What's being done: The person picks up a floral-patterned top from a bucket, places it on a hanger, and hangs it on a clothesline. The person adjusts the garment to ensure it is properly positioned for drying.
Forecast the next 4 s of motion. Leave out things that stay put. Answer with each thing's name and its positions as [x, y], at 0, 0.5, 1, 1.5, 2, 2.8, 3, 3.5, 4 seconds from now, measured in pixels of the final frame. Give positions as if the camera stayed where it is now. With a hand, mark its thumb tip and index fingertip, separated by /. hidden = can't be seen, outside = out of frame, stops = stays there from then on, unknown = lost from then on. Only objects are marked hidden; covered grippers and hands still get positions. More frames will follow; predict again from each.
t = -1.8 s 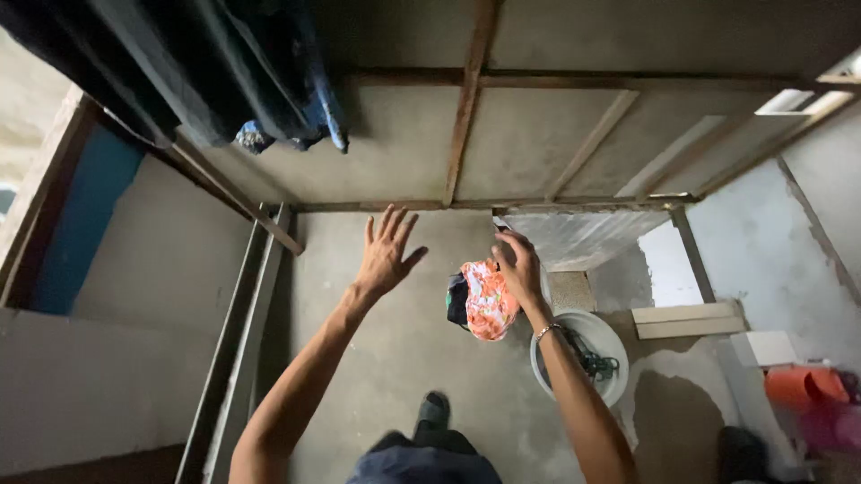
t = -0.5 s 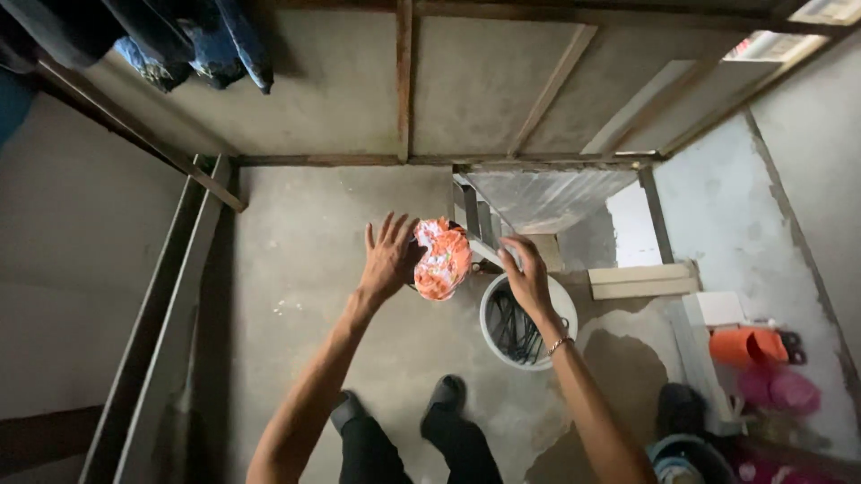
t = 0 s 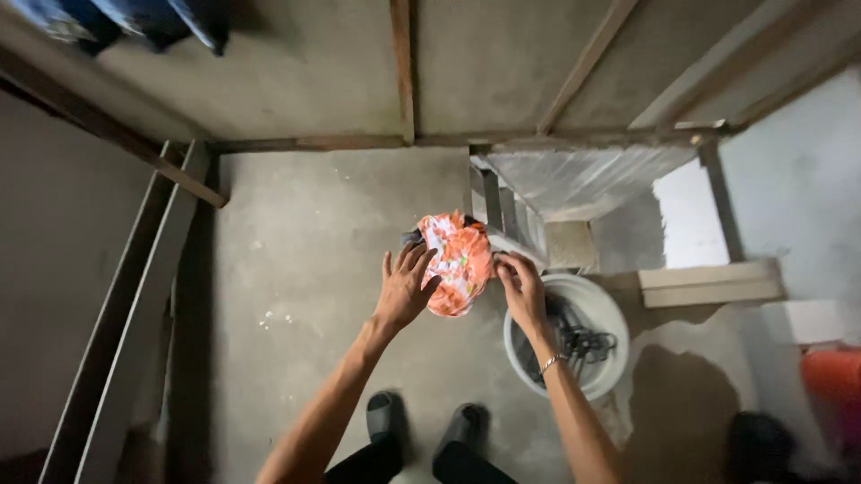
orange and white floral top: [455, 263] [431, 269] [434, 276] [428, 267] [425, 265] [411, 265] [413, 267] [419, 258] [425, 254]
left hand: [439, 280]/[436, 251] [429, 297]/[435, 282] [427, 295]/[432, 290] [413, 226]/[411, 218] [413, 209]/[413, 203] [441, 247]/[437, 230] [417, 218]/[413, 213] [416, 263]/[410, 256] [417, 215]/[415, 218]
right hand: [500, 269]/[499, 257] [449, 278]/[450, 270] [465, 268]/[462, 270] [474, 227]/[476, 224] [454, 216]/[450, 212] [439, 231]/[444, 234] [429, 233]/[427, 227] [446, 265]/[456, 265] [482, 218]/[480, 218]

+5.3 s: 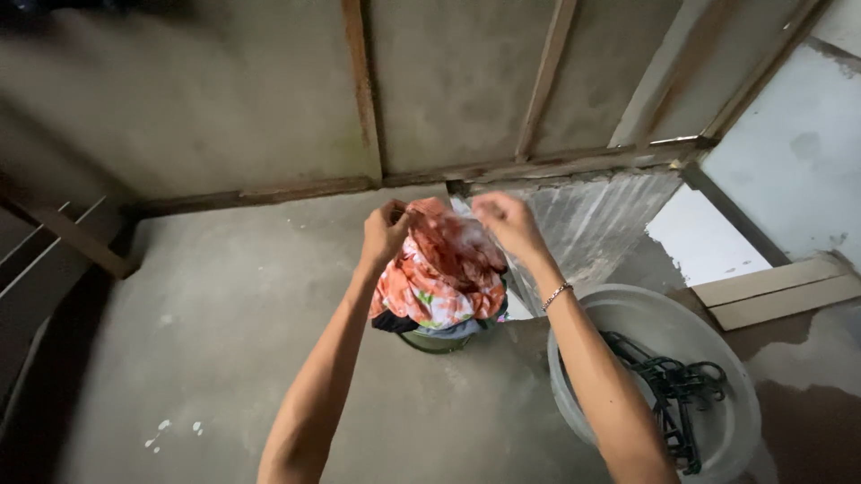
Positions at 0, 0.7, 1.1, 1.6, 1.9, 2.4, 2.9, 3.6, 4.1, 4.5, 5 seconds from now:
orange and white floral top: [439, 266] [435, 261] [440, 254] [437, 273] [433, 265] [423, 276] [431, 262] [444, 240] [428, 272] [425, 276] [441, 251]
left hand: [413, 215]/[414, 211] [437, 245]/[436, 236] [443, 185]/[447, 192] [406, 247]/[407, 230] [443, 327]/[443, 302] [443, 223]/[443, 236] [489, 246]/[472, 213] [430, 180]/[429, 172] [387, 210]/[380, 205] [391, 256]/[379, 247] [390, 209]/[399, 205]
right hand: [479, 214]/[473, 204] [461, 228]/[457, 228] [445, 229]/[450, 224] [496, 230]/[496, 231] [453, 291]/[454, 284] [446, 259]/[456, 249] [488, 185]/[494, 190] [549, 175]/[548, 164] [505, 218]/[502, 214] [451, 252]/[443, 251] [510, 193]/[504, 194]

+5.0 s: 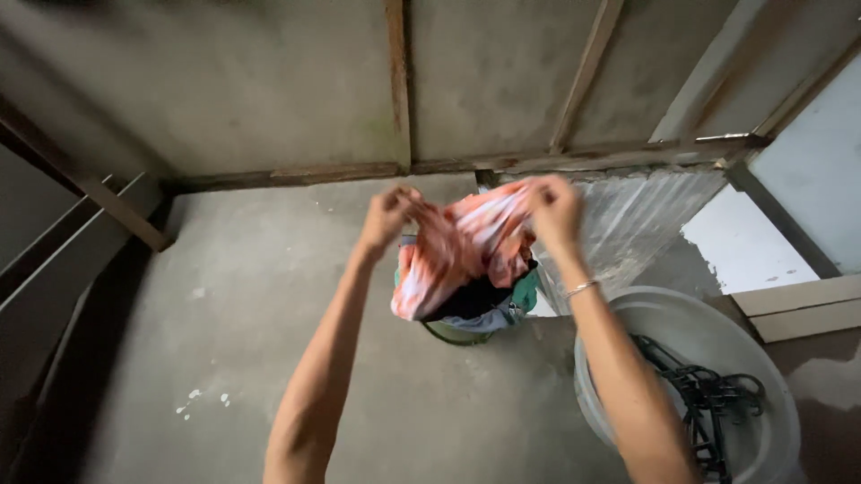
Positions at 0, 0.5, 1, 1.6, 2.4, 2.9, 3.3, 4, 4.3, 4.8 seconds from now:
orange and white floral top: [460, 245] [464, 239] [472, 243] [463, 192] [458, 271] [472, 260] [470, 263] [459, 262] [466, 266] [470, 227]
left hand: [410, 200]/[419, 198] [379, 218]/[384, 214] [453, 274]/[455, 255] [405, 175]/[411, 169] [414, 228]/[414, 222] [442, 227]/[444, 217] [481, 259]/[488, 252] [466, 262]/[470, 252] [462, 255]/[464, 252] [434, 161]/[435, 158]
right hand: [534, 189]/[528, 190] [548, 208]/[548, 191] [511, 262]/[504, 254] [518, 172]/[510, 153] [484, 269]/[478, 264] [541, 184]/[536, 179] [536, 178]/[530, 170] [485, 249]/[476, 244] [492, 241]/[496, 231] [555, 149]/[550, 133]

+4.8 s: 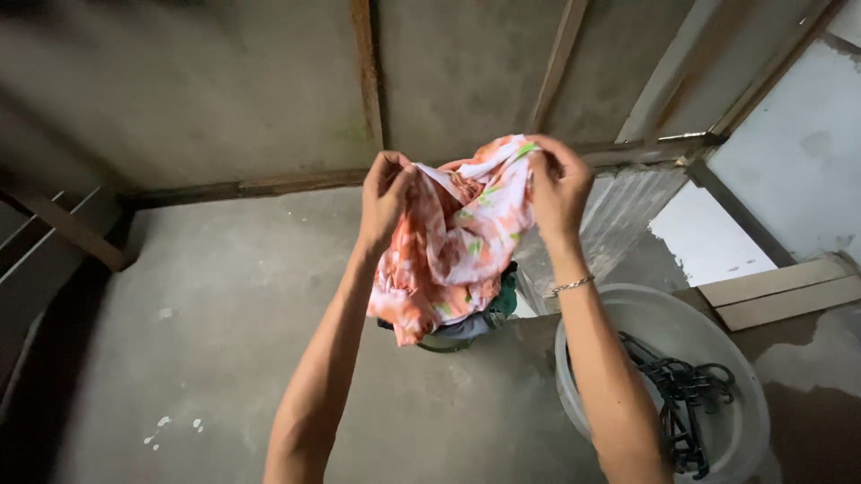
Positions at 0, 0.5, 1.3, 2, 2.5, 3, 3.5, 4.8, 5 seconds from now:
orange and white floral top: [451, 235] [455, 273] [450, 250] [453, 257] [453, 285] [443, 289] [449, 259] [450, 277] [449, 289]
left hand: [412, 170]/[413, 167] [406, 237]/[405, 227] [409, 197]/[405, 195] [422, 156]/[426, 151] [418, 239]/[423, 231] [437, 243]/[433, 243] [381, 162]/[383, 163] [428, 239]/[430, 235] [425, 229]/[428, 226]
right hand: [532, 156]/[526, 141] [504, 229]/[498, 225] [536, 193]/[531, 190] [549, 168]/[547, 159] [503, 232]/[498, 230] [481, 244]/[481, 245] [552, 183]/[549, 176] [508, 222]/[503, 224] [503, 249]/[497, 247]

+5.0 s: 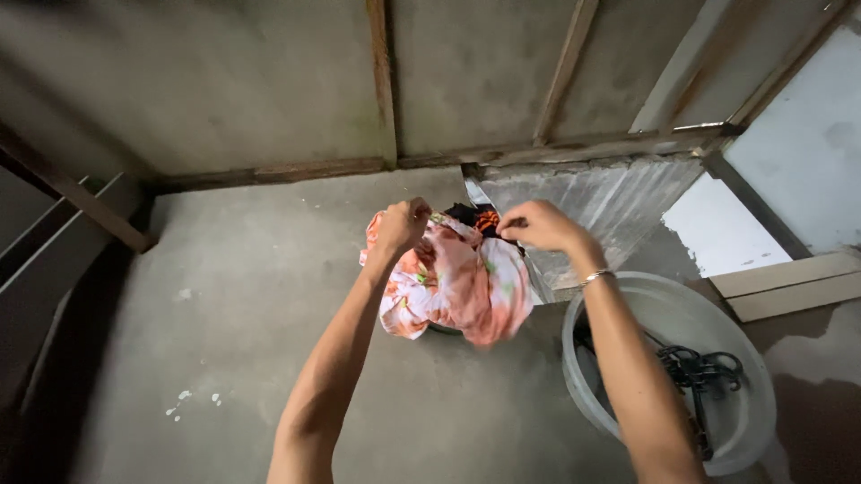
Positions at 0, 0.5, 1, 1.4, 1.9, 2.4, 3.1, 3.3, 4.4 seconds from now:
orange and white floral top: [448, 278] [435, 268] [459, 236] [446, 261] [451, 267] [450, 264] [444, 259] [437, 234] [445, 253]
left hand: [425, 217]/[428, 215] [420, 234]/[424, 217] [393, 152]/[382, 134] [394, 173]/[392, 166] [460, 207]/[459, 184] [442, 262]/[435, 257] [402, 216]/[399, 205] [405, 175]/[397, 162] [416, 237]/[425, 233]
right hand: [503, 237]/[497, 236] [485, 274]/[484, 277] [563, 176]/[558, 173] [479, 250]/[469, 247] [462, 201]/[461, 192] [486, 190]/[492, 188] [482, 229]/[472, 222] [485, 208]/[477, 195] [483, 249]/[480, 238]

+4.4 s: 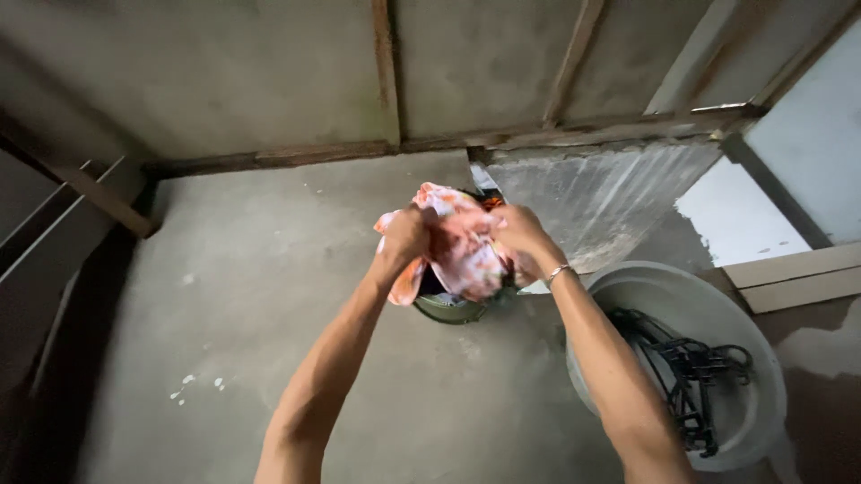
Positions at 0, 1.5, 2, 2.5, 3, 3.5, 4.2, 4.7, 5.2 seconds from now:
orange and white floral top: [451, 246] [475, 237] [491, 254] [491, 254] [491, 254] [491, 254] [491, 254] [491, 254] [486, 207]
black plastic hanger: hidden hidden hidden hidden hidden [617, 317] [558, 190] [511, 193] [510, 192]
left hand: [422, 228]/[431, 225] [399, 186]/[395, 171] [501, 215]/[502, 200] [633, 331]/[625, 336] [636, 368]/[618, 368] [612, 325]/[613, 320] [451, 202]/[447, 180] [420, 211]/[416, 200] [417, 186]/[408, 184]
right hand: [491, 242]/[488, 230] [540, 175]/[536, 170] [594, 240]/[591, 237] [655, 367]/[648, 365] [642, 381]/[654, 400] [661, 329]/[660, 327] [580, 174]/[586, 170] [533, 172]/[534, 168] [531, 171]/[534, 167]

